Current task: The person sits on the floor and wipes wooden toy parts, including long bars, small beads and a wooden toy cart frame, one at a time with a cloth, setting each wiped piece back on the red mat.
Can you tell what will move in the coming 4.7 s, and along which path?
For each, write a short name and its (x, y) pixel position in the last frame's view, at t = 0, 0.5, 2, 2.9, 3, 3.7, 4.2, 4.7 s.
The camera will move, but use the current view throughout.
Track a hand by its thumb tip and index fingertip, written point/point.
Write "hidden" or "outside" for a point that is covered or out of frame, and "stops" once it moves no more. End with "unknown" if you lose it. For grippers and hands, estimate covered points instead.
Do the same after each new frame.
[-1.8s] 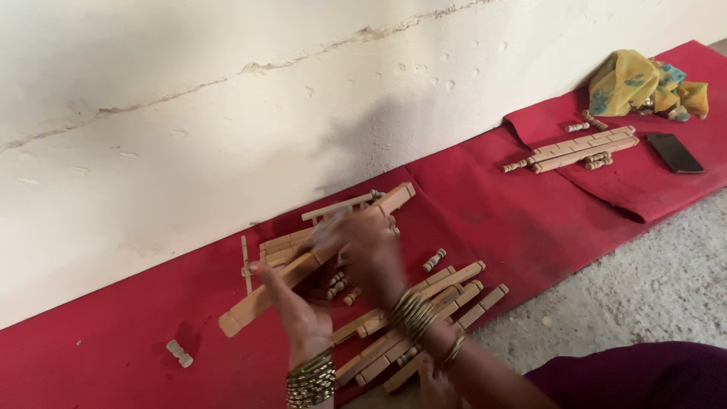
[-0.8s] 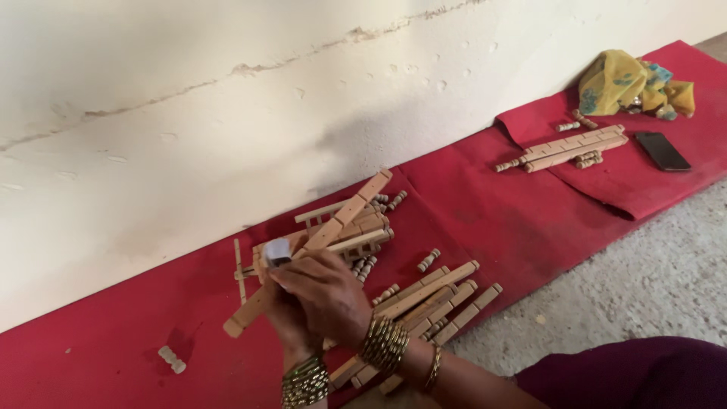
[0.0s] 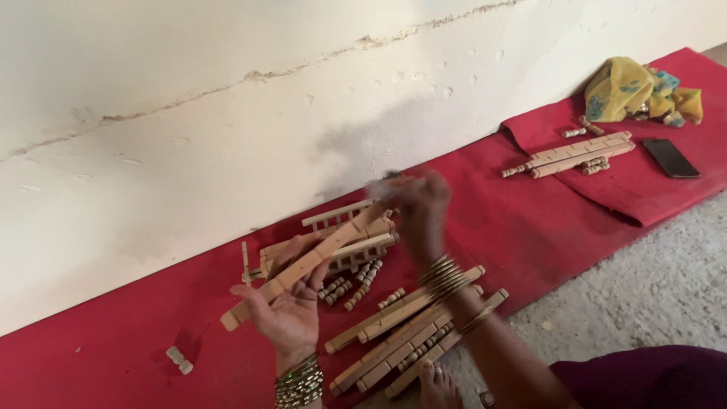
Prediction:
long grooved wooden bar: (311, 258) (346, 239) (334, 260) (331, 256) (316, 258) (358, 253) (336, 246) (327, 260)
small white-grey cloth: (386, 189) (384, 197) (365, 225) (305, 250) (360, 209) (317, 255) (354, 214) (388, 200)
left hand: (239, 288)/(300, 244) (236, 282)/(274, 256) (230, 288)/(257, 271) (211, 303)/(242, 292) (197, 302)/(230, 292) (239, 283)/(260, 294) (222, 288)/(241, 301) (213, 293)/(234, 307)
right hand: (401, 178)/(395, 198) (384, 195)/(375, 204) (381, 217)/(368, 216) (327, 260)/(315, 271) (380, 210)/(368, 228) (352, 261)/(353, 262) (364, 219)/(349, 221) (398, 210)/(390, 210)

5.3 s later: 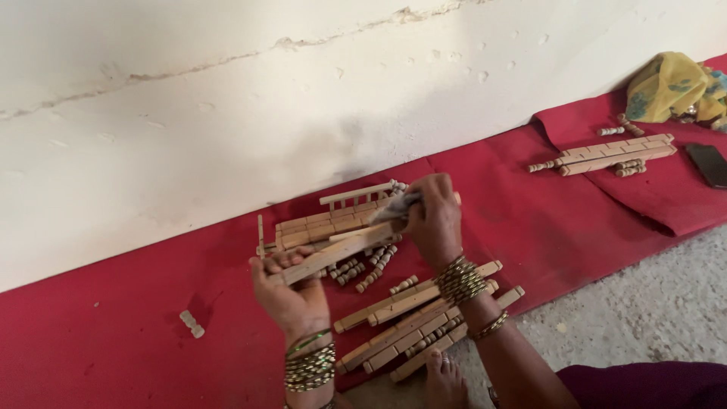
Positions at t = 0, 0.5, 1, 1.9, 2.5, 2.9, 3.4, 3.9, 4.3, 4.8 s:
long grooved wooden bar: (367, 237) (349, 231) (366, 222) (374, 207) (357, 222) (346, 219) (342, 218) (339, 220) (351, 215) (342, 235)
small white-grey cloth: (395, 206) (376, 194) (453, 170) (331, 222) (338, 221) (404, 176) (412, 178) (414, 184) (447, 174) (384, 204)
left hand: (254, 259)/(274, 272) (229, 265)/(248, 276) (254, 239)/(293, 235) (271, 252)/(308, 226) (241, 256)/(292, 233) (242, 263)/(284, 230) (232, 264)/(278, 229) (237, 263)/(279, 229) (250, 246)/(273, 241) (229, 272)/(263, 277)
right hand: (417, 192)/(411, 191) (393, 200)/(392, 205) (476, 170)/(477, 161) (330, 232)/(318, 228) (352, 228)/(347, 232) (403, 186)/(385, 191) (403, 179)/(394, 167) (419, 167)/(410, 176) (457, 174)/(454, 156) (390, 203)/(384, 201)

